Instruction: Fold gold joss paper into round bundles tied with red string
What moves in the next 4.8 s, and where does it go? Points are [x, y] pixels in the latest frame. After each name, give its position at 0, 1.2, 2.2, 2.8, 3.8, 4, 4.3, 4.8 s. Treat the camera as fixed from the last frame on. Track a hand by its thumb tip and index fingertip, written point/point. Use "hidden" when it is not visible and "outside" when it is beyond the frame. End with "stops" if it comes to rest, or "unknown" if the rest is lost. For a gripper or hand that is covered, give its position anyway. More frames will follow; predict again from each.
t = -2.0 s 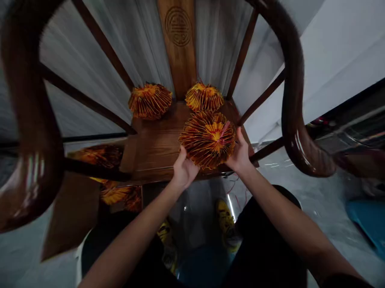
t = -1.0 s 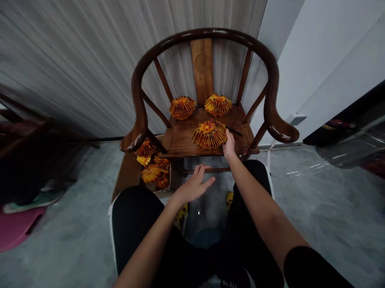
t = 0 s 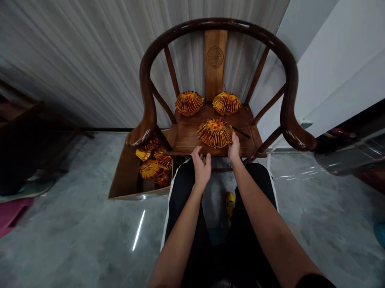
round gold joss paper bundle: [215, 134] [205, 130] [217, 138] [225, 140] [222, 140] stops
left hand: [212, 153]/[205, 145] [199, 142]/[200, 134] [209, 143]/[204, 135] [211, 138]/[214, 137] [207, 139]/[208, 141] [208, 139]/[208, 140] [208, 139]/[208, 142] [208, 139]/[210, 139]
right hand: [233, 133]/[231, 132] [221, 125]/[216, 124] [230, 126]/[225, 128] stops

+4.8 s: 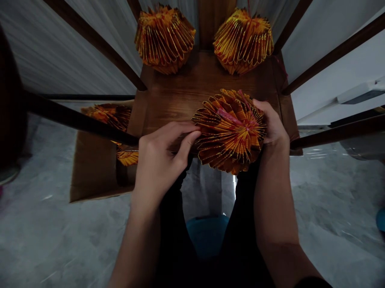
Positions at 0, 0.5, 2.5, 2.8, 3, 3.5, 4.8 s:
round gold joss paper bundle: [230, 131] [232, 133] [239, 143] [241, 144] [239, 144] [242, 145] [238, 146]
left hand: [200, 134]/[203, 133] [203, 141]/[208, 144] [196, 150]/[207, 156] [200, 156]/[211, 159] [200, 157]/[217, 157] [221, 151]/[218, 147] [201, 138]/[194, 129]

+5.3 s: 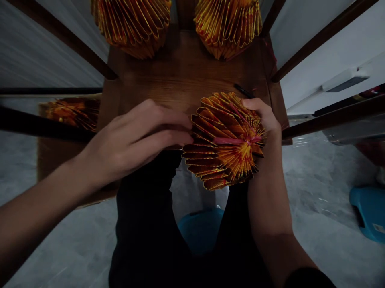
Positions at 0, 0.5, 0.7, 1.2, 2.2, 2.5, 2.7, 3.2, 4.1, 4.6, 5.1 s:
round gold joss paper bundle: [224, 141] [224, 141] [224, 140] [225, 141] [225, 142] [225, 141] [222, 133] [204, 102] [208, 92] [197, 94] [199, 94]
left hand: [184, 147]/[189, 138] [143, 91]/[157, 106] [174, 119]/[175, 121] [189, 136]/[186, 126] [176, 102]/[193, 100] [190, 111]/[194, 112] [151, 91]/[125, 57] [169, 113]/[186, 102] [147, 188]/[145, 185] [149, 172]/[146, 173] [206, 134]/[206, 126]
right hand: [237, 106]/[240, 109] [237, 103]/[235, 108] [239, 104]/[237, 107] [239, 108]/[236, 109] [239, 108]/[229, 107] [240, 107]/[227, 105] [241, 98]/[233, 103] [241, 81]/[225, 81] [248, 74]/[224, 74] [239, 77]/[219, 76] [239, 92]/[231, 91]

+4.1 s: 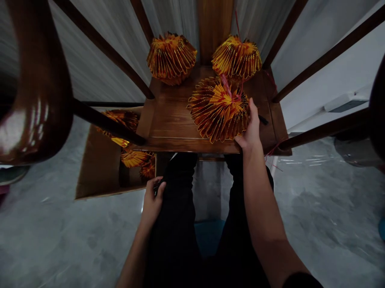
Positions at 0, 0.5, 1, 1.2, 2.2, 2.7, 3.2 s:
round gold joss paper bundle: [219, 110] [211, 111] [212, 111] [212, 109] stops
left hand: [163, 183]/[161, 181] [166, 170]/[163, 172] [215, 139]/[216, 133] [219, 140]/[216, 135] [214, 133]/[215, 130] [212, 130]/[213, 130] [215, 134]/[215, 134]
right hand: [248, 99]/[232, 98] [242, 100]/[228, 99] [242, 111]/[237, 109] [243, 110]/[237, 111] stops

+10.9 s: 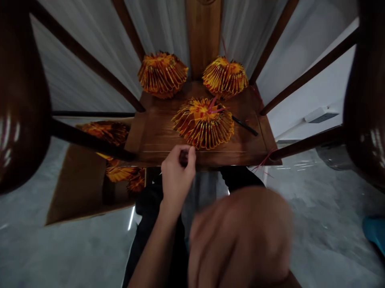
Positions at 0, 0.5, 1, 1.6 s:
left hand: [194, 150]/[194, 153] [204, 146]/[204, 154] [201, 147]/[204, 153] [201, 153]/[200, 145]
right hand: [213, 285]/[191, 273] [217, 132]/[216, 113] [216, 132]/[216, 115] [213, 130]/[215, 111]

